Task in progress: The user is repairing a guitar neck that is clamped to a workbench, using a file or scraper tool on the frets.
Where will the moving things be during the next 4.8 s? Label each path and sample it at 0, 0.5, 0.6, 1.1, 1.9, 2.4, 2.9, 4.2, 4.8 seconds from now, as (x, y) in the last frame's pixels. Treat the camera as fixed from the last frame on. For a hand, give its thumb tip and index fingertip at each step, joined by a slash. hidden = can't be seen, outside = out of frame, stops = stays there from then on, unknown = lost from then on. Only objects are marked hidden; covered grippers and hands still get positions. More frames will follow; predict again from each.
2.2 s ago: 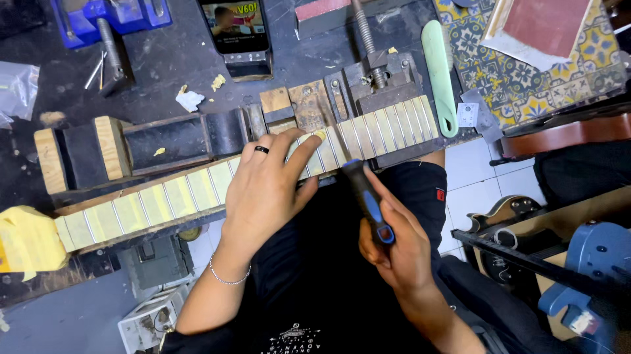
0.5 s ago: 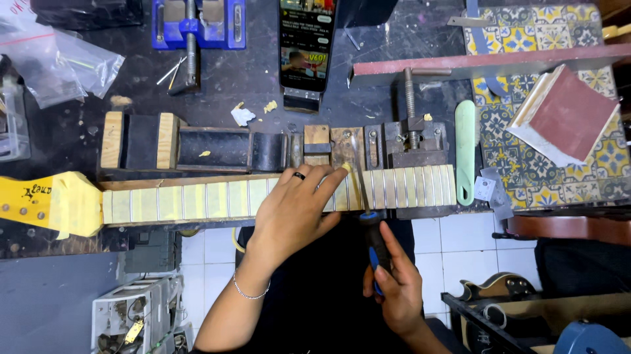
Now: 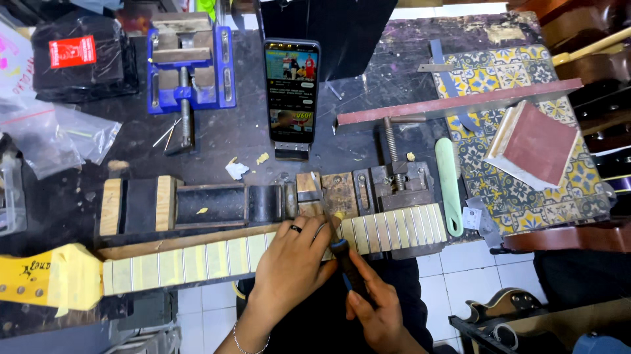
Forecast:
metal file with blue and black handle: (339, 246) (335, 244) (335, 246) (342, 251) (349, 277) (345, 274) (346, 281) (351, 317) (367, 308)
left hand: (333, 258)/(333, 222) (329, 257)/(332, 220) (331, 259)/(332, 221) (332, 258)/(336, 220) (336, 258)/(342, 220) (336, 259)/(340, 220) (344, 248)/(351, 227) (289, 196)/(314, 204) (306, 236)/(320, 227)
right hand: (351, 291)/(352, 250) (338, 292)/(346, 252) (339, 290)/(348, 254) (348, 299)/(354, 255) (354, 329)/(360, 282) (342, 322)/(357, 270) (350, 334)/(353, 276) outside/(354, 309) outside/(378, 305)

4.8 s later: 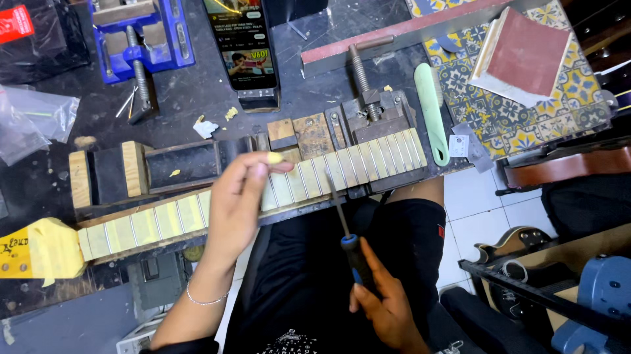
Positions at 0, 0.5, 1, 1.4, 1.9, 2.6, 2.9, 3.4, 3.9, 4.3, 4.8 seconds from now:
metal file with blue and black handle: (350, 242) (351, 251) (346, 231) (351, 241) (355, 253) (349, 227) (354, 247) (345, 220) (346, 232) (355, 253) (355, 246)
left hand: (263, 166)/(282, 159) (290, 198)/(321, 190) (292, 198)/(322, 192) (291, 201)/(323, 192) (287, 199)/(322, 192) (286, 198)/(322, 191) (288, 201)/(322, 191) (290, 201)/(321, 192) (287, 201)/(321, 192) (291, 200)/(321, 194) (286, 199)/(322, 193)
right hand: (357, 286)/(362, 239) (362, 291)/(365, 249) (357, 272)/(358, 230) (359, 283)/(362, 244) (361, 297)/(365, 261) (367, 264)/(363, 227) (367, 286)/(363, 247) (358, 260)/(356, 221) (355, 276)/(357, 235) (371, 292)/(369, 252) (373, 281)/(366, 245)

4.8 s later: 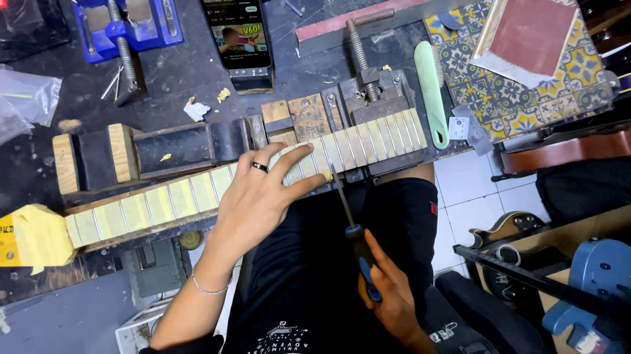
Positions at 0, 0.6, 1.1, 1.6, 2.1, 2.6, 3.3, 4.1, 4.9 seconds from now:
right hand: (373, 266)/(365, 230) (359, 280)/(359, 243) (361, 285)/(364, 247) (365, 284)/(365, 244) (372, 273)/(368, 238) (370, 264)/(364, 227) (351, 280)/(354, 252) (356, 278)/(358, 249) (356, 278)/(360, 248)

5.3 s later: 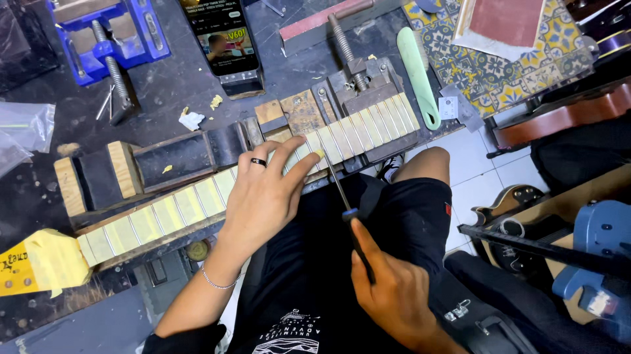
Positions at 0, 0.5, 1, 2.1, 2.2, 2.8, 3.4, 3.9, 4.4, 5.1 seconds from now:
metal file with blue and black handle: (350, 214) (338, 187) (348, 211) (346, 204) (335, 176) (351, 210) (343, 190) (352, 211) (345, 196) (352, 210)
right hand: (358, 255)/(357, 222) (345, 229)/(342, 195) (352, 252)/(350, 219) (354, 243)/(352, 211) (341, 216)/(340, 182) (360, 249)/(359, 217) (351, 232)/(351, 198) (362, 252)/(361, 220) (355, 236)/(354, 203) (361, 251)/(362, 218)

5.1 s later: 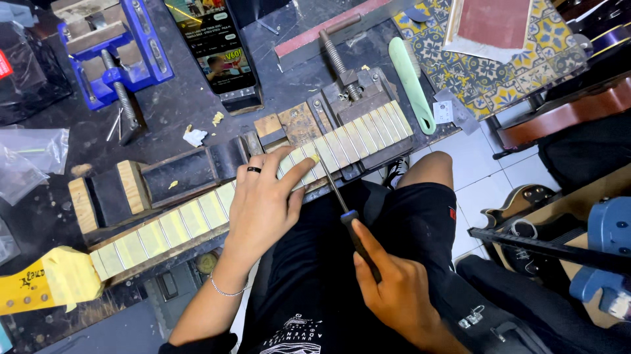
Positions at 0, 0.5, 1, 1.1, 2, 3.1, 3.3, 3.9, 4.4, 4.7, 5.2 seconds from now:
metal file with blue and black handle: (349, 216) (350, 218) (346, 215) (348, 220) (331, 188) (353, 225) (343, 206) (344, 210) (351, 223) (336, 193) (346, 188)
left hand: (297, 191)/(311, 161) (298, 184)/(312, 169) (297, 188)/(309, 165) (296, 188)/(309, 164) (295, 190)/(309, 162) (292, 192)/(316, 175) stops
right hand: (359, 257)/(358, 224) (360, 258)/(360, 225) (355, 256)/(354, 223) (359, 261)/(358, 228) (339, 229)/(336, 193) (362, 265)/(360, 236) (352, 243)/(348, 213) (353, 249)/(351, 217) (361, 263)/(360, 231) (345, 234)/(343, 200) (356, 226)/(349, 190)

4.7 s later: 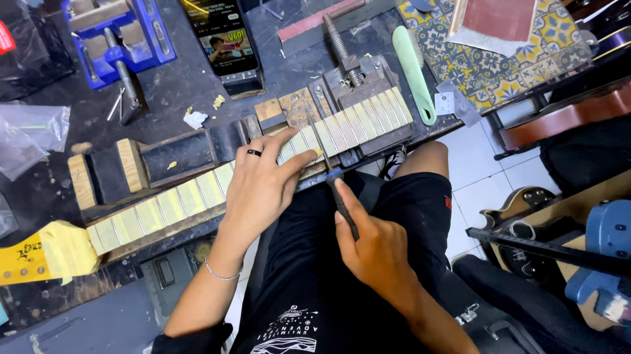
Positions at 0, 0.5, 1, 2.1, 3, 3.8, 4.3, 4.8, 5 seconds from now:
metal file with blue and black handle: (334, 176) (343, 169) (354, 215) (352, 214) (355, 209) (355, 218) (352, 218) (353, 218) (351, 194)
right hand: (341, 217)/(340, 183) (352, 208)/(347, 172) (362, 252)/(363, 224) (359, 252)/(360, 224) (375, 245)/(368, 213) (368, 258)/(364, 225) (364, 259)/(364, 227) (366, 260)/(363, 227) (372, 228)/(364, 196)

